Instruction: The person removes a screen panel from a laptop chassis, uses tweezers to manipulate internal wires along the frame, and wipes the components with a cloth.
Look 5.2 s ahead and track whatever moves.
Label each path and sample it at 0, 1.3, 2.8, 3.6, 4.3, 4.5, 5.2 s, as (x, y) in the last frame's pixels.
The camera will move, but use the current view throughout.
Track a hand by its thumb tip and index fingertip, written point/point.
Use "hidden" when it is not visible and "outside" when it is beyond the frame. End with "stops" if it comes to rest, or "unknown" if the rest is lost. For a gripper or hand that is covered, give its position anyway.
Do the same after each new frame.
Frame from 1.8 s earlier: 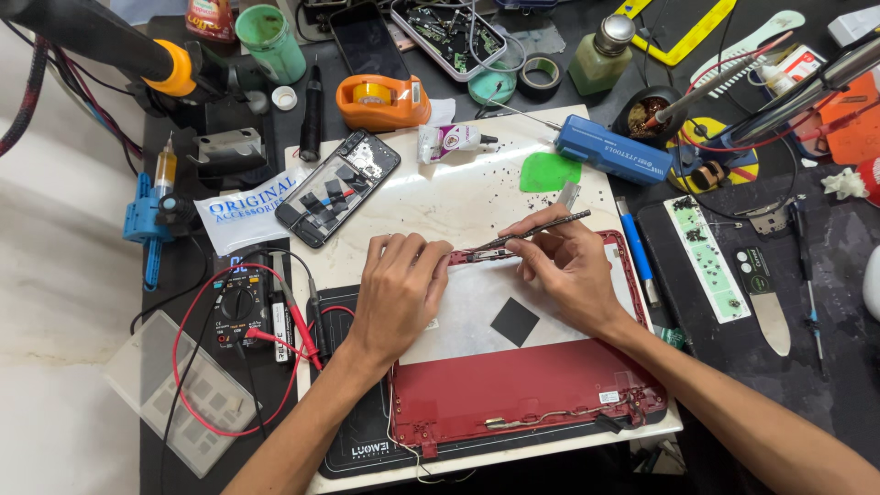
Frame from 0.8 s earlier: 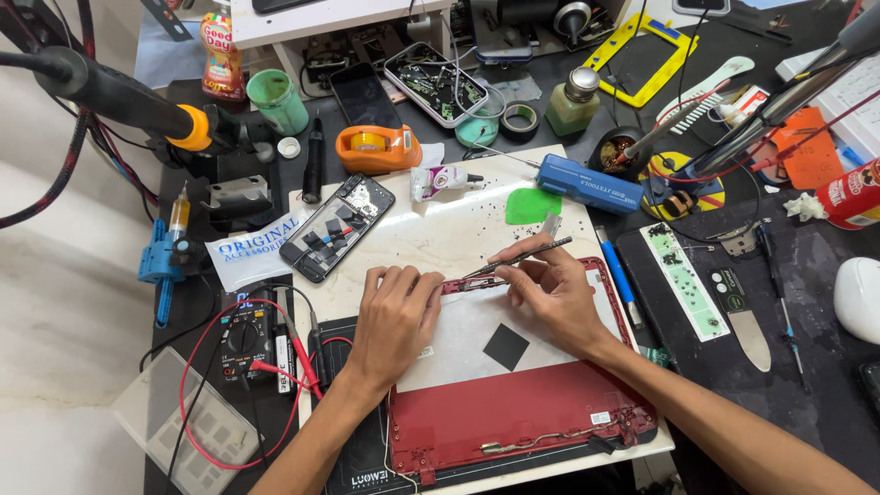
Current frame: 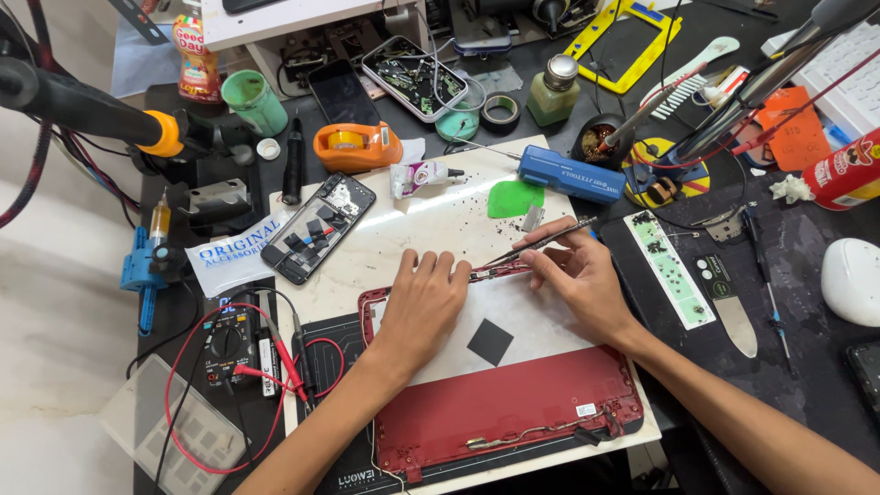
left hand: (446, 291)/(456, 275) (472, 278)/(470, 271) (474, 277)/(475, 269) (476, 278)/(475, 271) stops

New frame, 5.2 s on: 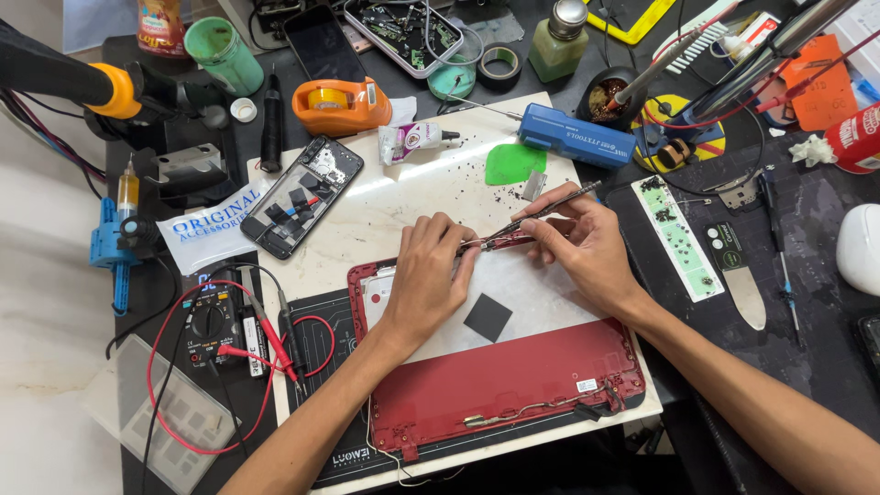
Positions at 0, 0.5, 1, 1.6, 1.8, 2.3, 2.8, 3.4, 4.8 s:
metal tweezers: (545, 212) (552, 208) (558, 202) (601, 196) (602, 195) (596, 200) (600, 201) (638, 184) (593, 199)
right hand: (529, 226)/(530, 215) (536, 223)/(541, 208) (543, 215)/(546, 199) (579, 209)/(575, 196) (581, 209)/(583, 196) (578, 214)/(578, 198) (576, 216)/(576, 201) (613, 188)/(618, 177) (590, 212)/(586, 173)

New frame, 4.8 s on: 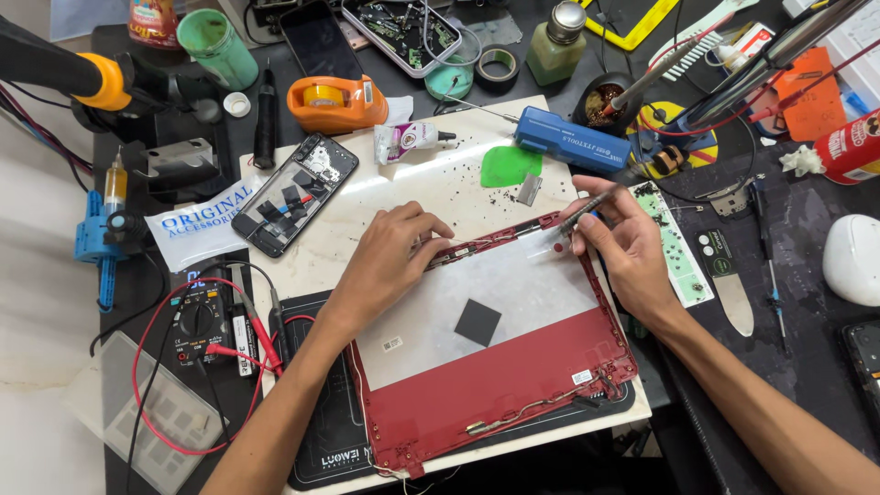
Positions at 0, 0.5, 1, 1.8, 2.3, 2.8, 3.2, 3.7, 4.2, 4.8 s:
metal tweezers: (584, 209) (573, 205) (550, 223) (513, 250) (520, 268) stops
red laptop screen housing: (488, 342) (482, 340) (478, 338) (473, 333) stops
small white cloth: (802, 161) (802, 161) (802, 161) (802, 161) (802, 161) (816, 140) (803, 128) (682, 212) (683, 220) (661, 222)
left hand: (448, 244)/(447, 238) (467, 251)/(465, 243) (457, 248)/(448, 244) (464, 236)/(451, 232) (568, 243)/(538, 238) (650, 259)/(619, 252) (668, 260)/(638, 255) (669, 233)/(670, 213) (664, 237)/(661, 205) (642, 239)/(637, 228)
right hand: (582, 220)/(577, 182) (571, 224)/(565, 185) (548, 240)/(540, 203) (525, 279)/(519, 237) (660, 222)/(682, 220) (795, 165)/(797, 155) (793, 160)/(794, 146) (688, 219)/(680, 193) (697, 219)/(697, 211) (682, 229)/(672, 237)

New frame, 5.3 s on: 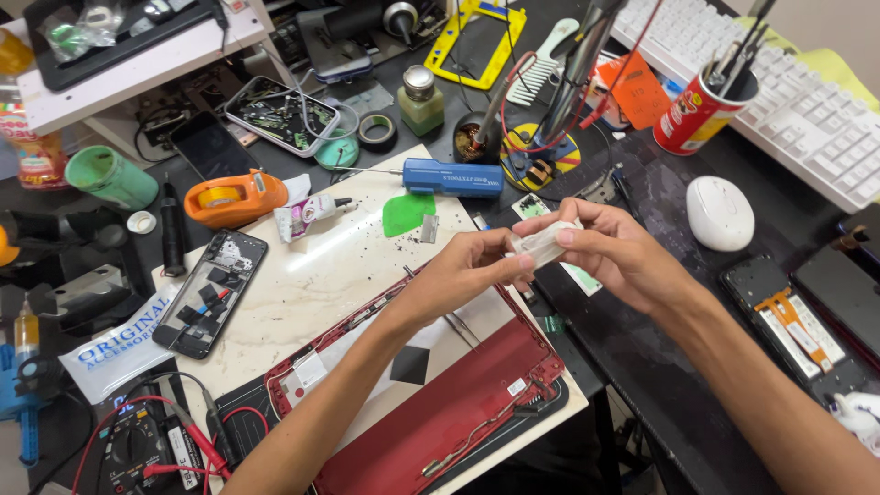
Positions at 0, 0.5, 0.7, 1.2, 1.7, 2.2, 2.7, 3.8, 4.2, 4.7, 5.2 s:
small white cloth: (545, 242) (477, 162) (460, 111) (425, 61) outside (438, 35) (425, 32) (409, 58) (404, 67) (410, 65) (404, 71)
left hand: (528, 265)/(531, 269) (429, 118)/(423, 116) (423, 89)/(417, 82) (430, 81)/(427, 82) (429, 85)/(427, 87) (431, 79)/(425, 82) (421, 68)/(427, 49) (436, 128)/(417, 86) stops
right hand: (566, 230)/(566, 237) (488, 175)/(479, 173) (476, 131)/(470, 123) (451, 83)/(445, 73) (453, 11)/(450, 1) (457, 47)/(454, 41) (462, 45)/(443, 42) (409, 57)/(411, 51) (422, 75)/(415, 70) (431, 67)/(422, 65) (430, 83)/(419, 77)

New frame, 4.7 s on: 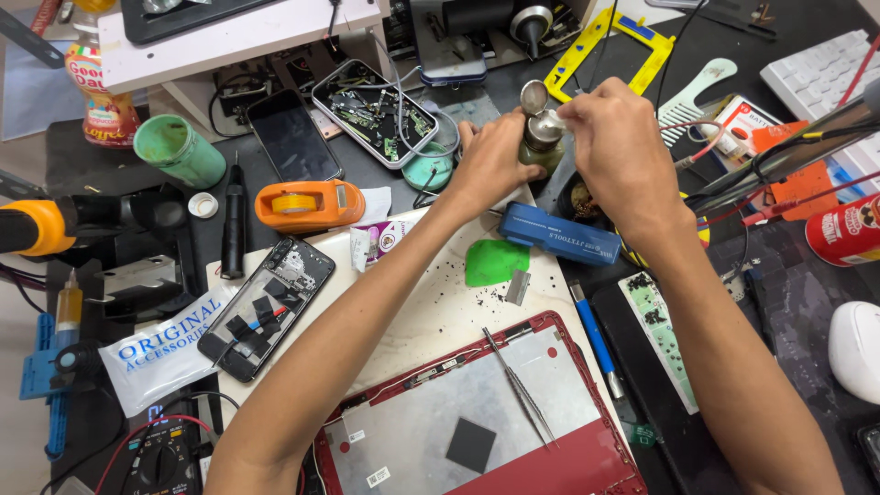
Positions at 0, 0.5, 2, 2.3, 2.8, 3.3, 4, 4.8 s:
red laptop screen housing: (477, 437) (477, 437) (487, 472) (489, 476) (485, 488) (483, 478) stops
small white cloth: (557, 120) (549, 125) (502, 288) (491, 418) (468, 388) (461, 383) (438, 393) (458, 391)
green dispenser bottle with metal flip lid: (540, 144) (541, 144) (533, 180) stops
left hand: (543, 173)/(528, 120) (546, 174)/(534, 127) (417, 406)/(405, 380) (408, 407)/(403, 401) (422, 408)/(409, 403) (425, 414)/(416, 414) stops
right hand: (572, 117)/(561, 110) (567, 134)/(552, 124) (517, 301)/(499, 283) (506, 432)/(488, 415) (480, 401)/(470, 379) (470, 397)/(469, 385) (452, 402)/(445, 388) (468, 398)/(466, 389)

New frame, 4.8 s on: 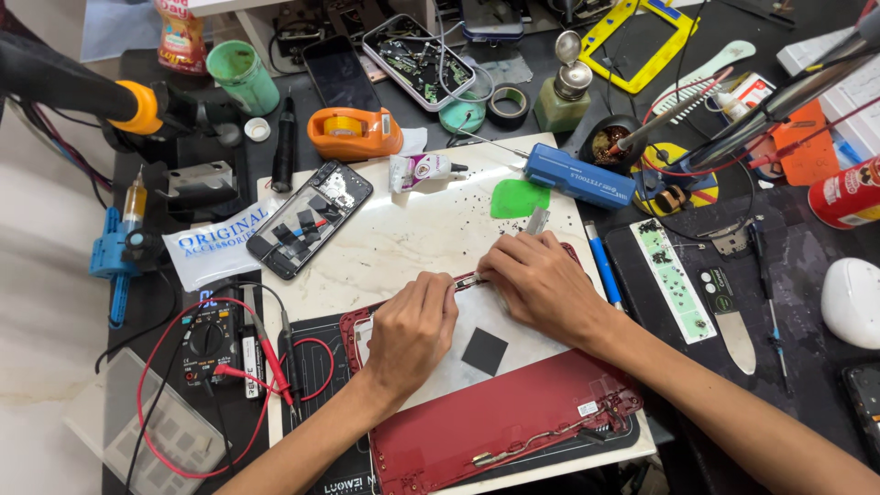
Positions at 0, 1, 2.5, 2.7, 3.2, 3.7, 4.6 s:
small white cloth: (481, 276) (481, 273) (458, 288) (469, 281) (495, 273) (456, 286) (458, 287)
right hand: (489, 283)/(489, 275) (488, 278)/(488, 267) (467, 295)/(465, 281) (479, 291)/(479, 280) (502, 286)/(500, 273) (468, 294)/(465, 283) (472, 291)/(468, 282)

